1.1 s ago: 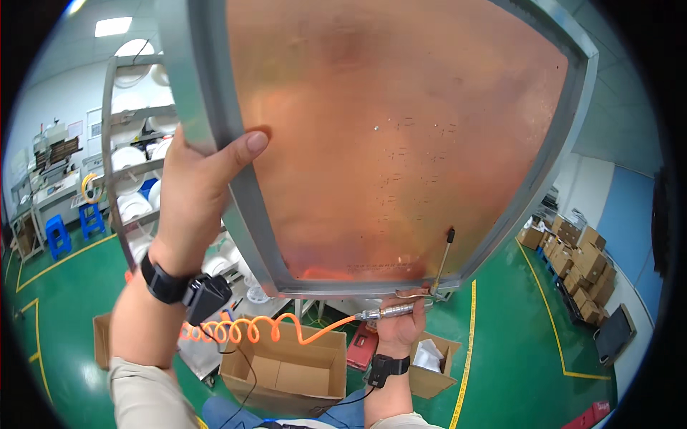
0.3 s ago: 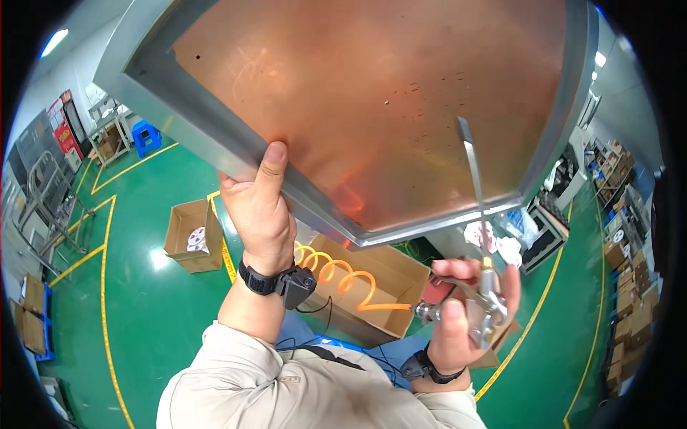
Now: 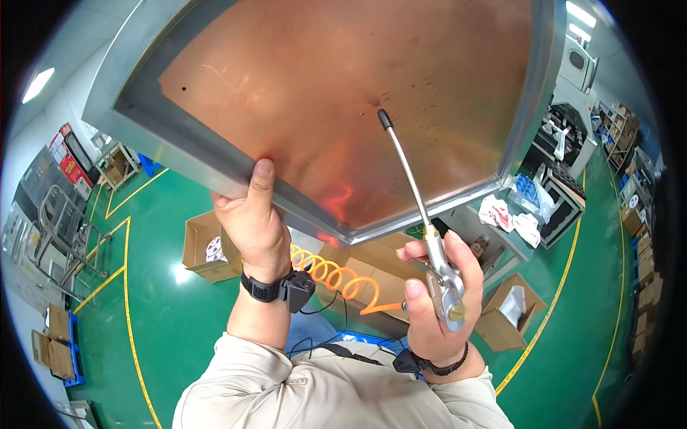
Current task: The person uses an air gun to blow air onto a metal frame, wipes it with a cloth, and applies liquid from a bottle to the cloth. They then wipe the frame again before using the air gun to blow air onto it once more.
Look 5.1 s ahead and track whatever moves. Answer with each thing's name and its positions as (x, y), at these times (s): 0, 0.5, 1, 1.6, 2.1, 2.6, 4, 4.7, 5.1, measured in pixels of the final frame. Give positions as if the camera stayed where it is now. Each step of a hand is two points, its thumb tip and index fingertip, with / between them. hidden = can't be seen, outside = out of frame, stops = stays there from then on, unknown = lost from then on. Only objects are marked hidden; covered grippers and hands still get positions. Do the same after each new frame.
metal frame with copper-colored sheet: (354, 91) (347, 101) (343, 102) (339, 110) (328, 106) (330, 110) (305, 120) (301, 122) (307, 125)
air gun with orange coiled hose: (441, 273) (437, 274) (438, 276) (431, 276) (420, 273) (425, 269) (430, 250) (435, 252) (440, 254)
left hand: (262, 160)/(246, 155) (262, 170)/(247, 158) (263, 175)/(245, 161) (261, 177)/(242, 165) (249, 175)/(239, 167) (245, 177)/(236, 164) (228, 186)/(219, 175) stops
right hand: (407, 285)/(440, 235) (406, 283)/(431, 239) (408, 284)/(432, 239) (406, 284)/(422, 242) (398, 290)/(413, 238) (402, 286)/(419, 230) (410, 262)/(423, 215) (420, 266)/(428, 220) (424, 268)/(430, 223)

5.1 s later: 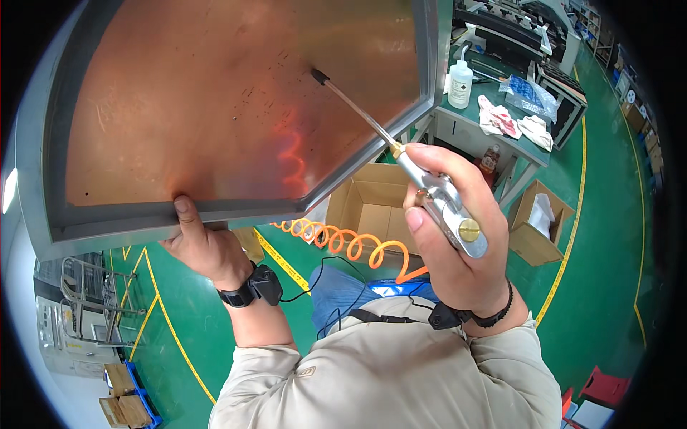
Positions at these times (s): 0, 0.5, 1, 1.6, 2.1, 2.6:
metal frame with copper-colored sheet: (234, 94) (234, 94) (240, 94) (238, 103) (240, 124) (341, 162)
air gun with orange coiled hose: (434, 193) (435, 194) (435, 192) (411, 196) (331, 255) (357, 341)
left hand: (176, 200)/(168, 184) (176, 199)/(166, 186) (185, 196)/(170, 185) (190, 202)/(175, 194) (194, 201)/(177, 195) (290, 175)/(286, 171)
right hand: (419, 216)/(408, 154) (420, 217)/(410, 154) (419, 217)/(409, 153) (390, 221)/(376, 163) (343, 271)/(317, 235) (361, 344)/(333, 334)

